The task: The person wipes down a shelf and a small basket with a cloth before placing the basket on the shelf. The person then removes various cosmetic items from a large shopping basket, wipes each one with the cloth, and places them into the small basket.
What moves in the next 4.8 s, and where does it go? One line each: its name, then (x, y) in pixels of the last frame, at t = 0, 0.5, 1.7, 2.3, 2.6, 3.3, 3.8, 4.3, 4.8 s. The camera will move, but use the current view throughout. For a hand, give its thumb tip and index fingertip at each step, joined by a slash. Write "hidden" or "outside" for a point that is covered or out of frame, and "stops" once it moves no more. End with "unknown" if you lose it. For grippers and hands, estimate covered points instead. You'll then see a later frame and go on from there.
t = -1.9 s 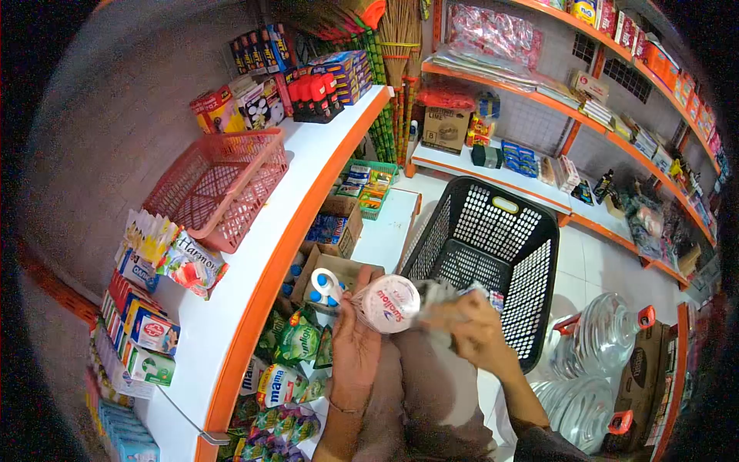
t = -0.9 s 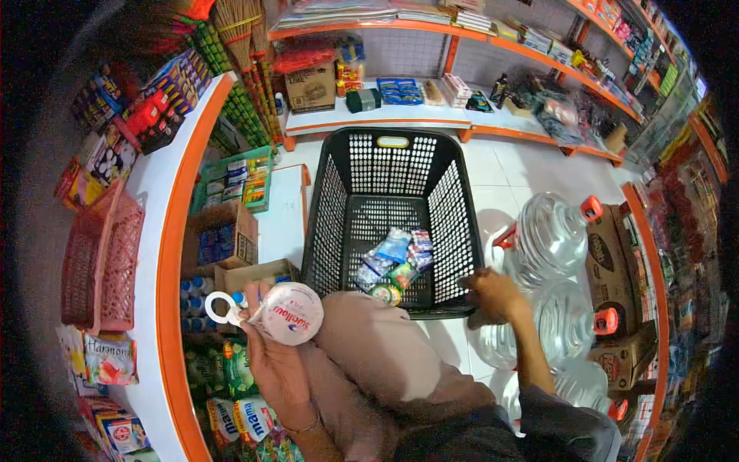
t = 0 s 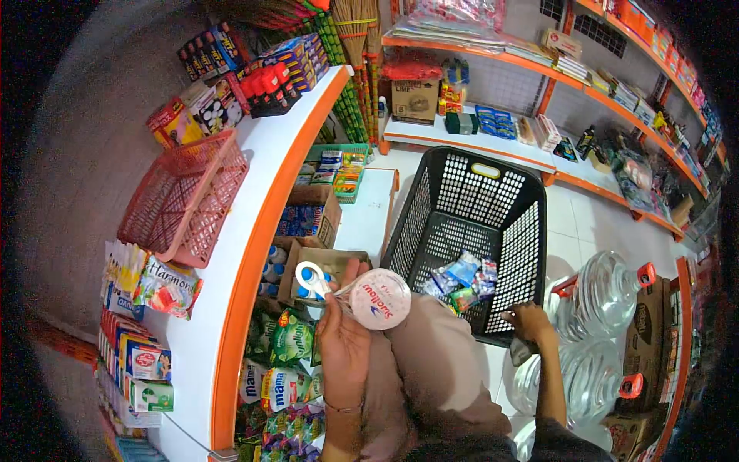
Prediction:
round white Swallow freshener with ring hanger: (380, 299) (390, 305) (388, 301) (376, 309) (369, 320) hidden (101, 226) (144, 213) (83, 206)
left hand: (325, 296)/(337, 273) (339, 296)/(354, 275) (399, 318)/(395, 286) (378, 314)/(357, 279) (368, 311)/(355, 289) (331, 313)/(305, 295) (359, 301)/(347, 289) (363, 298)/(349, 289) (120, 262)/(96, 249)
right hand: (512, 318)/(513, 312) (471, 290)/(470, 269) (410, 275)/(399, 263) (409, 305)/(396, 274) (410, 325)/(371, 307) (246, 167)/(214, 128) (150, 195)/(124, 199) (180, 190)/(175, 184) (235, 163)/(232, 137)

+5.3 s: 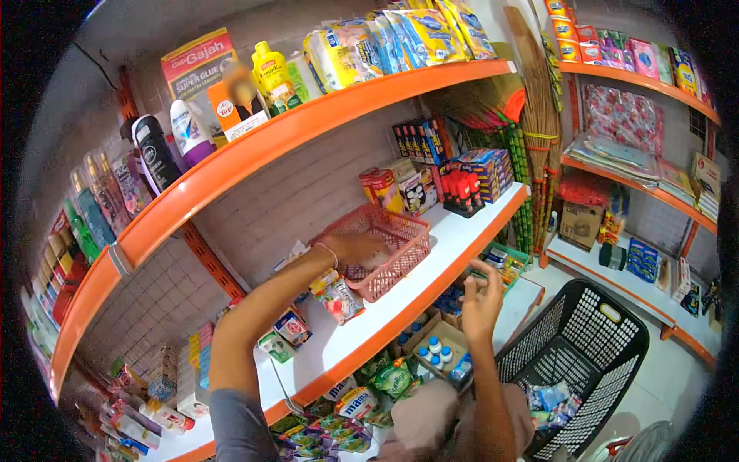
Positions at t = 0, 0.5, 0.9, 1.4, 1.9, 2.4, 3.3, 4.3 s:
round white Swallow freshener with ring hanger: (376, 254) (358, 260) (340, 256) (338, 254) (338, 256) stops
left hand: (378, 261)/(389, 251) (370, 256)/(370, 239) (339, 243)/(334, 236) (316, 231)/(320, 225) (317, 236)/(320, 227) (315, 238)/(312, 233) (330, 248)/(332, 246) (339, 264)/(352, 255)

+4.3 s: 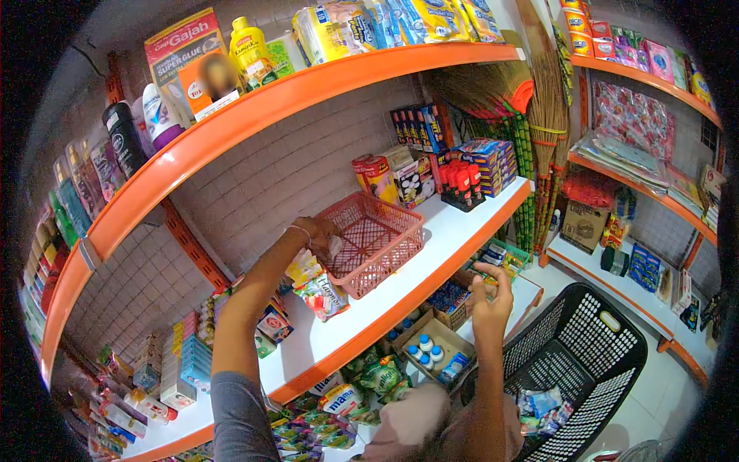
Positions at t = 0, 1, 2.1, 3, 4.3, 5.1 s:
left hand: (326, 255)/(341, 246) (320, 253)/(321, 244) (336, 234)/(338, 228) (328, 225)/(324, 224) (334, 232)/(331, 217) (334, 200)/(329, 197)

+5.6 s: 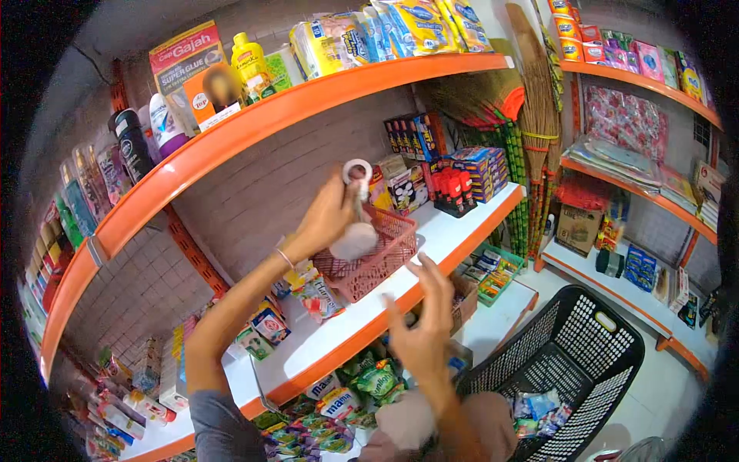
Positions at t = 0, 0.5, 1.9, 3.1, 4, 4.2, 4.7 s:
round white Swallow freshener with ring hanger: (353, 240) (416, 279) (338, 237) (326, 251) stops
left hand: (356, 186)/(347, 174) (405, 219)/(398, 200) (337, 228)/(337, 222) (328, 262)/(341, 242) (322, 249)/(336, 235) (323, 255)/(336, 245) (322, 263)/(336, 245)
right hand: (389, 297)/(414, 262) (430, 285)/(448, 256) (445, 279)/(455, 258) stops

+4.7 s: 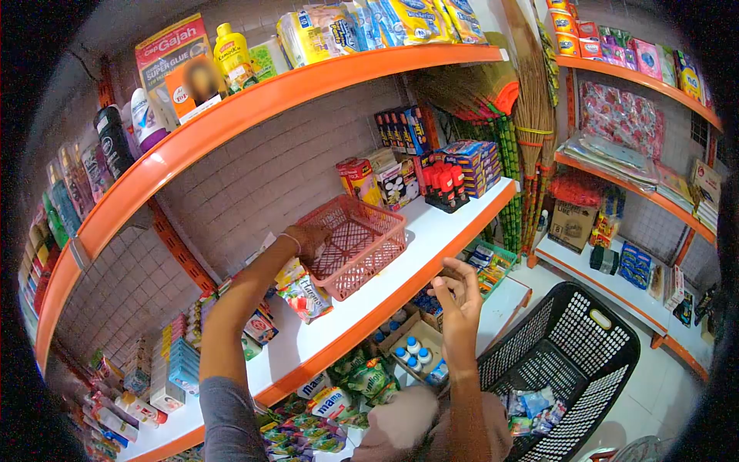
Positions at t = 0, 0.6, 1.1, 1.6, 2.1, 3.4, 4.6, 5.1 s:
small round green-rimmed tin: hidden hidden hidden hidden hidden (498, 425) (509, 411) (488, 423)
left hand: (311, 260)/(325, 241) (318, 254)/(328, 241) (320, 258)/(328, 242) (316, 256)/(329, 240) (324, 245)/(322, 238) (489, 385)/(495, 371) stops
right hand: (437, 279)/(446, 261) (439, 280)/(446, 262) (439, 279)/(446, 262) (439, 280)/(448, 262) (449, 279)/(457, 261) (515, 402)/(520, 400) (501, 425)/(506, 403) (491, 433)/(493, 413)

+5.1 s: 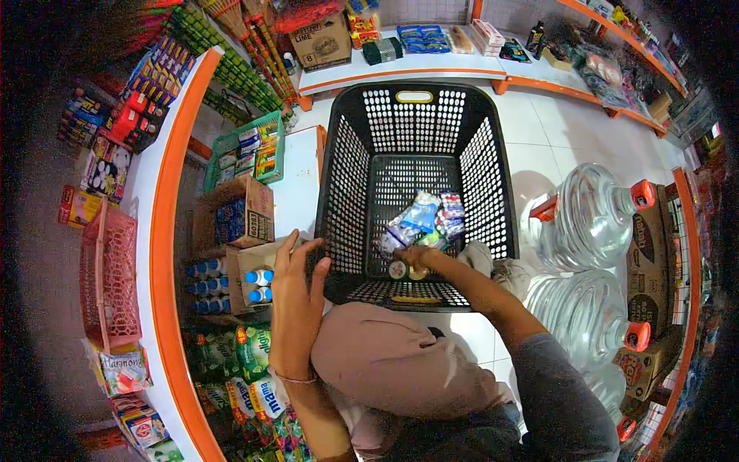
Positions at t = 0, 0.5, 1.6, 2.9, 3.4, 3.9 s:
gray wiping cloth: (492, 264) (492, 264) (446, 264) (244, 281) (216, 267) (241, 252)
small round yellow tin: (418, 270) (424, 272) (286, 256) hidden (220, 298) (233, 295)
right hand: (414, 272)/(395, 254) (425, 274)/(414, 259) (431, 256)/(423, 241) (260, 299)/(221, 265) (238, 287)/(210, 233) (256, 246)/(246, 219)

